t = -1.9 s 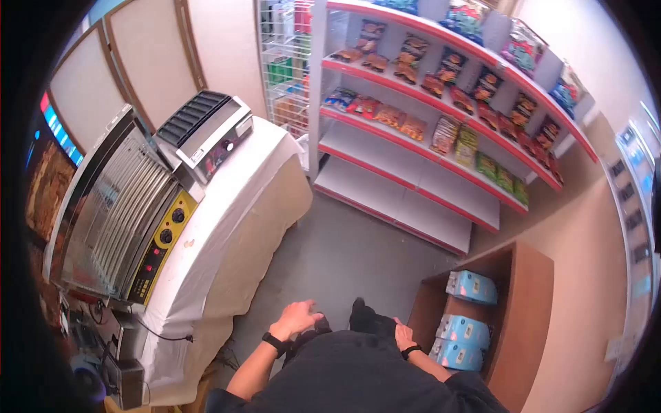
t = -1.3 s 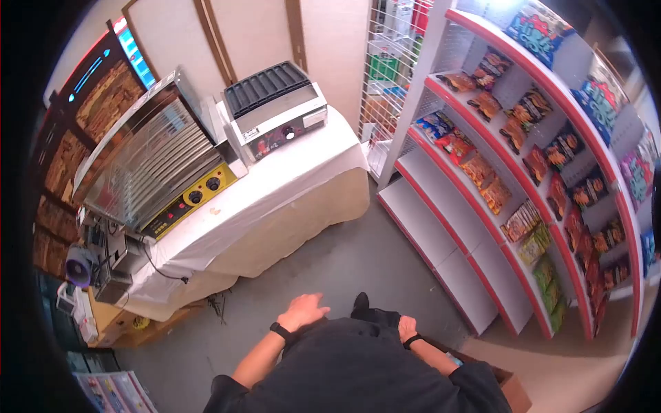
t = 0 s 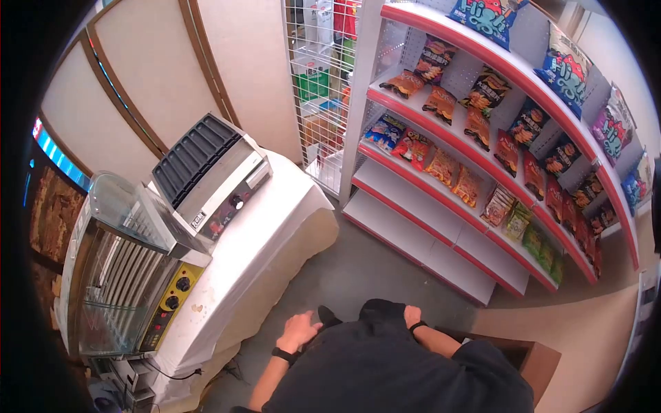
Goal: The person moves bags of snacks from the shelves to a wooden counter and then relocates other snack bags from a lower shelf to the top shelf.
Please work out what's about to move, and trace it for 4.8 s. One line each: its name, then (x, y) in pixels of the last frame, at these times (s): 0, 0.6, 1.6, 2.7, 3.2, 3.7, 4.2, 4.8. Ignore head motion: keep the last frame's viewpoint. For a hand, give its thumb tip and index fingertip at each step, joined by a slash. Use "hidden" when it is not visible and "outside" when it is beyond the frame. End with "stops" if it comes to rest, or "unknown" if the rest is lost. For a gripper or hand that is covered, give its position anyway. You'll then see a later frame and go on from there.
left hand: (321, 326)/(312, 313) (334, 317)/(323, 306) (341, 314)/(328, 304) (354, 297)/(345, 285) (369, 280)/(364, 285) (398, 237)/(392, 249) (400, 210)/(401, 211) (419, 200)/(419, 201)
right hand: (404, 311)/(405, 315) (410, 296)/(412, 300) (415, 306)/(415, 305) (423, 296)/(425, 291) (430, 272)/(430, 264) (437, 269)/(436, 261) (486, 223)/(491, 215) (539, 180)/(548, 164)

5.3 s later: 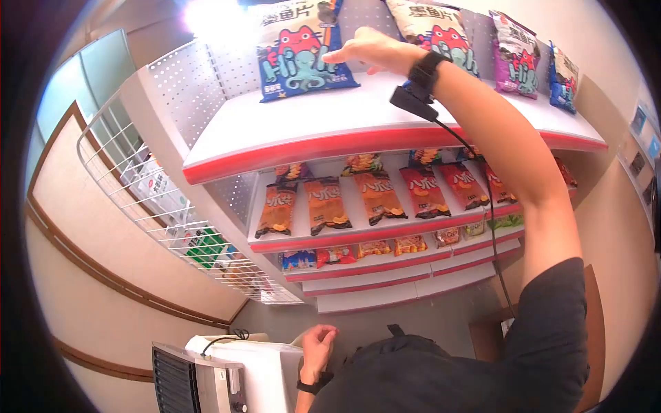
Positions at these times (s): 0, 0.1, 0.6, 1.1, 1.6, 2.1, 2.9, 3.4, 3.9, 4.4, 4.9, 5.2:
blue and cream squid snack bag: (301, 50) (300, 48) (286, 52) (347, 265) (310, 312) (328, 311) (493, 336) (594, 292) (591, 290) (591, 283) stops
blue and cream squid snack bag: (436, 34) (436, 34) (436, 34) (436, 34) (435, 50) (459, 60) (594, 347) (604, 321) (608, 317) (614, 294) stops
left hand: (334, 333)/(335, 331) (326, 337)/(328, 335) (319, 326)/(316, 318) (341, 323)/(315, 279) (328, 361)/(314, 330) (328, 359)/(319, 328) (470, 357)/(475, 333) (589, 295)/(585, 289) (586, 285)/(584, 276) (586, 282)/(586, 263) (527, 242)/(525, 231) (508, 235)/(504, 224)
right hand: (326, 61)/(342, 53) (315, 67)/(328, 58) (327, 74)/(349, 72) (434, 296)/(445, 256) (463, 79)/(477, 79) (503, 64)/(505, 64) (590, 363)/(589, 366) (599, 338)/(606, 337) (594, 330)/(608, 317) (610, 303)/(623, 292) (577, 115)/(573, 100) (530, 94)/(529, 89)

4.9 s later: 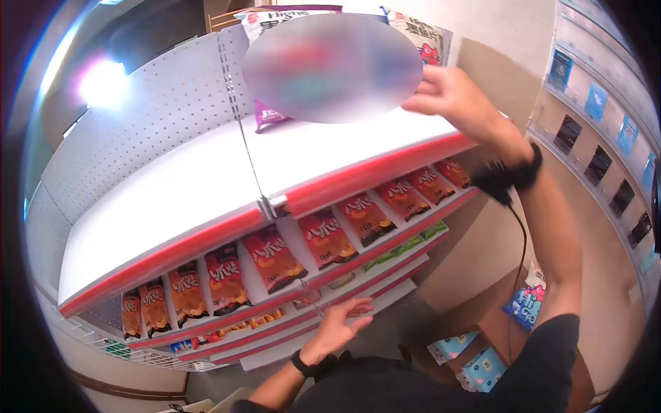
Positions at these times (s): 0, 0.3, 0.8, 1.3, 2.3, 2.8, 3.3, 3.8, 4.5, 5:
purple and white squid snack bag: (294, 67) (293, 68) (392, 67) (419, 198) (350, 283) (380, 278) (387, 257) (415, 236) (508, 299) (512, 263)
blue and cream squid snack bag: (418, 43) (418, 43) (418, 43) (418, 43) (417, 61) (434, 64) (507, 204) (542, 310) (580, 314) (573, 294)
left hand: (369, 319)/(369, 299) (334, 316)/(332, 299) (370, 299)/(370, 267) (393, 285)/(369, 240) (375, 333)/(325, 293) (367, 311)/(343, 266) (352, 269)/(372, 240) (386, 235)/(413, 229) (484, 295)/(496, 275) (489, 260)/(499, 254)
right hand: (404, 103)/(409, 73) (325, 99)/(339, 87) (426, 100)/(427, 93) (493, 252)/(496, 236) (441, 93)/(447, 88) (472, 93)/(475, 87) (519, 269)/(528, 262) (511, 346)/(516, 345) (564, 347)/(566, 352) (547, 309)/(567, 307)

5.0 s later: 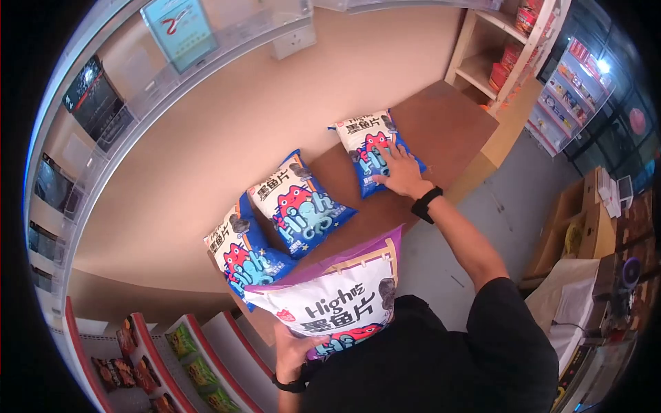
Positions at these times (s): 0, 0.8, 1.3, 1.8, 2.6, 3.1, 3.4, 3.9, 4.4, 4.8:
purple and white squid snack bag: (334, 299) (318, 277) (528, 353) (633, 269) (572, 182) (606, 198) stops
blue and cream squid snack bag: (377, 151) (372, 154) (571, 394) stops
left hand: (329, 336)/(315, 309) (332, 335)/(298, 291) (596, 356)/(573, 352) unknown
right hand: (374, 179)/(379, 145) (360, 185)/(358, 153) (618, 271)/(593, 263) unknown

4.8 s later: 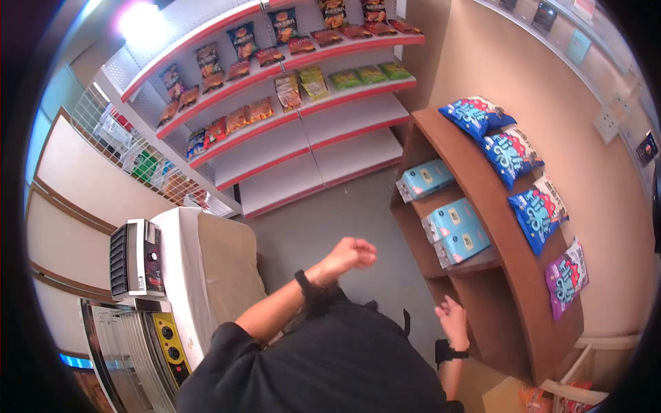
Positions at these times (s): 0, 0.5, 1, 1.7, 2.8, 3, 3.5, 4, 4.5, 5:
left hand: (374, 256)/(376, 251) (394, 193)/(397, 192) (354, 179)/(362, 177) (350, 202)/(352, 197) (345, 181)/(352, 180) (338, 177)/(346, 176) (328, 173)/(335, 178) (327, 170)/(335, 173) (330, 164)/(337, 164) (332, 170)/(338, 169)
right hand: (436, 310)/(446, 296) (333, 255)/(348, 238) (299, 236)/(308, 225) (303, 227)/(315, 218) (297, 254)/(282, 226) (290, 263)/(267, 231) (293, 270)/(269, 230) (293, 267)/(269, 226) (294, 250)/(277, 204) (292, 258)/(278, 211)

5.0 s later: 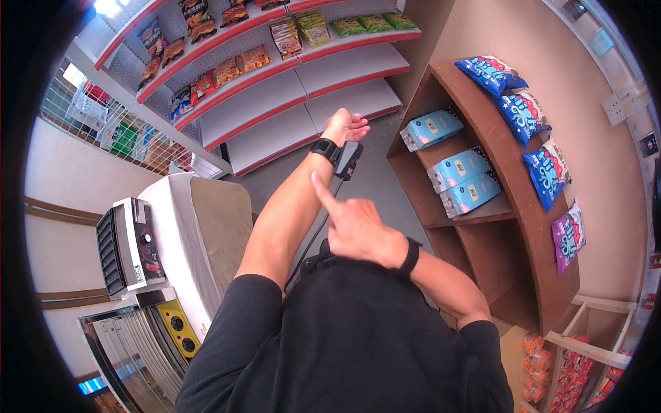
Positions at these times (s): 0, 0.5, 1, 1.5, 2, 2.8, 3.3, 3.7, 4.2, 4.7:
left hand: (355, 119)/(360, 117) (351, 115)/(356, 116) (355, 111)/(361, 111) (353, 119)/(361, 123) (353, 123)/(350, 124) (365, 115)/(369, 118) (347, 160)/(350, 166) (324, 195)/(326, 202) (273, 173)/(280, 172) (232, 183)/(236, 181)
right hand: (337, 220)/(320, 167) (340, 223)/(321, 169) (340, 219)/(317, 166) (333, 234)/(307, 183) (337, 217)/(306, 169) (381, 230)/(370, 219) (500, 228)/(496, 233) (473, 220)/(468, 235) (407, 159)/(408, 170) (322, 118)/(325, 122)

